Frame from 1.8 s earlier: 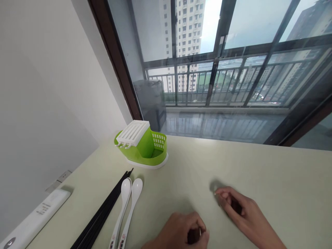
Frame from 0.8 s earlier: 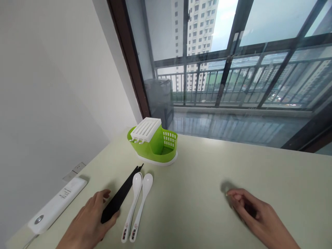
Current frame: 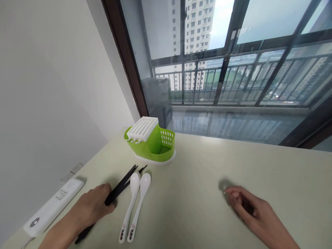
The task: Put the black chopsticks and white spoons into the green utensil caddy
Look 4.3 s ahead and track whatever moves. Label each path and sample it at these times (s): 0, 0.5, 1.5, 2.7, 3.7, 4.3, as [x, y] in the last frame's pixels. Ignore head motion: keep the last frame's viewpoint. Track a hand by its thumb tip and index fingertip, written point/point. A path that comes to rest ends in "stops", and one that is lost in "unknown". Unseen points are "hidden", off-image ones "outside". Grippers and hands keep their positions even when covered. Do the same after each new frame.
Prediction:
pair of black chopsticks: [110, 198] [110, 186] [221, 194] [204, 233] outside outside
pair of black chopsticks: [111, 199] [111, 187] [219, 190] [205, 226] [199, 243] [194, 246]
pair of black chopsticks: [112, 201] [111, 188] [220, 191] [206, 228] [201, 246] outside
white spoon: [141, 204] [141, 204] [141, 204] [141, 204] [141, 204] [143, 197]
left hand: [111, 202]/[109, 202] [111, 191]/[111, 192] [209, 189]/[209, 201] [209, 239]/[203, 208] outside/[203, 247] outside/[201, 237]
right hand: [228, 199]/[226, 196] [226, 194]/[222, 193] [214, 156]/[207, 150] [191, 176]/[196, 191] [191, 181]/[198, 183] [139, 198]/[154, 181]

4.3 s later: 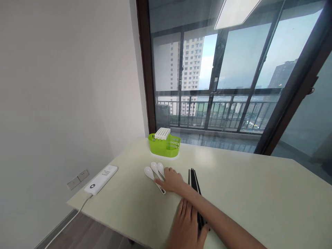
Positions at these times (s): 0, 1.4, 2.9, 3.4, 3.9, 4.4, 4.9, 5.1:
green utensil caddy: [164, 144] [164, 144] [164, 143] [182, 143] [213, 152] [215, 155] stops
white spoon: [154, 178] [216, 189] [218, 200] stops
white spoon: [157, 172] [216, 185] [220, 193] [222, 197] stops
white spoon: [163, 172] [222, 187] [228, 197] [232, 205] stops
left hand: [205, 228]/[200, 200] [207, 227]/[201, 201] [162, 136]/[161, 131] [186, 137]/[183, 133] [221, 149]/[218, 141] [196, 153]/[196, 149] [188, 193]/[185, 195] [187, 194]/[184, 195]
right hand: [156, 180]/[165, 172] [234, 209]/[219, 188] [224, 213]/[224, 199] [248, 216]/[245, 206] [249, 218]/[247, 208] [250, 219]/[249, 209] [237, 184]/[239, 172] [227, 168]/[228, 159]

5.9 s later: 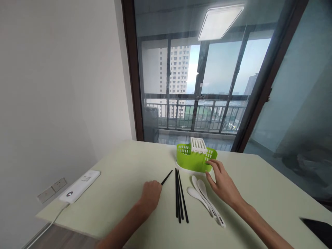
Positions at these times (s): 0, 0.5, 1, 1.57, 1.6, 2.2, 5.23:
pair of black chopsticks: [163, 182] [169, 172] [170, 175] [179, 138] [180, 135] [187, 143] [182, 143]
left hand: [159, 193]/[160, 194] [169, 181]/[168, 181] [171, 187]/[168, 186] [160, 174]/[160, 174] [160, 174]/[160, 174] [163, 178]/[163, 179] [164, 179]/[164, 181]
right hand: [208, 172]/[206, 162] [182, 169]/[180, 164] [169, 159]/[176, 166] [185, 127]/[187, 133] [188, 123]/[190, 129] [189, 135]/[191, 132] unknown

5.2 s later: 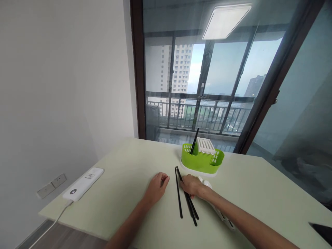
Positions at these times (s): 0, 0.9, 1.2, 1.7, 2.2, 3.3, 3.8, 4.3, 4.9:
pair of black chopsticks: hidden [172, 166] [174, 170] [177, 164] [195, 136] [194, 143] stops
pair of black chopsticks: [183, 197] [183, 197] [183, 197] [183, 197] [183, 197] [184, 198] [185, 195] [179, 190] [177, 197]
left hand: [169, 178]/[168, 180] [171, 178]/[174, 179] [175, 184]/[174, 184] [173, 181]/[173, 179] [168, 176]/[168, 178] [169, 176]/[169, 179] [169, 176]/[169, 179] [169, 176]/[169, 179] [157, 169]/[158, 174]

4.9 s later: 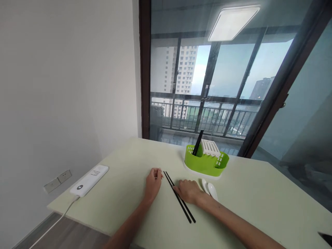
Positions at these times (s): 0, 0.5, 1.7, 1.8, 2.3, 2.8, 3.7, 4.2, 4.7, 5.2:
pair of black chopsticks: [179, 197] [181, 197] [178, 172] [178, 171] [193, 138] [196, 143] stops
white spoon: [209, 201] [209, 201] [209, 201] [209, 201] [209, 201] [209, 201] [209, 201] [207, 200] [210, 193] [191, 145]
left hand: [161, 169]/[161, 173] [160, 168]/[160, 172] [178, 185]/[179, 185] [178, 185]/[179, 185] [173, 178]/[172, 175] [172, 177]/[171, 177] [173, 176]/[172, 178] [172, 178]/[171, 182] [193, 173]/[192, 180] [182, 141]/[186, 139]
right hand: [175, 190]/[180, 188] [171, 193]/[172, 186] [177, 167]/[182, 172] [180, 161]/[183, 166] [204, 123]/[205, 130] [195, 131]/[197, 133] [214, 201]/[216, 201] [207, 200]/[207, 203] [215, 199]/[212, 201] [240, 212]/[235, 210]

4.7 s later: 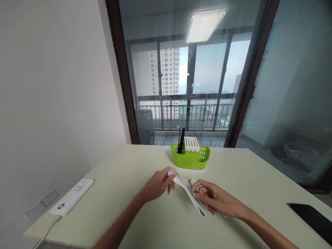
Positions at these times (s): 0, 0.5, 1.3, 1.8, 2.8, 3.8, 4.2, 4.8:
white spoon: [187, 190] [174, 146] [180, 151] stops
white spoon: [188, 186] [188, 186] [188, 186] [188, 195] [178, 148] stops
white spoon: [199, 188] [199, 188] [199, 188] [199, 188] [199, 188] [194, 187] [172, 131] [174, 147]
left hand: [176, 173]/[177, 180] [166, 143]/[170, 140] [178, 168]/[175, 163] [177, 179]/[175, 183] [172, 150]/[178, 147] [184, 172]/[180, 175] [160, 127]/[159, 128] [169, 145]/[170, 144]
right hand: [197, 194]/[196, 197] [225, 202]/[222, 201] [223, 203]/[221, 200] [224, 203]/[222, 203] stops

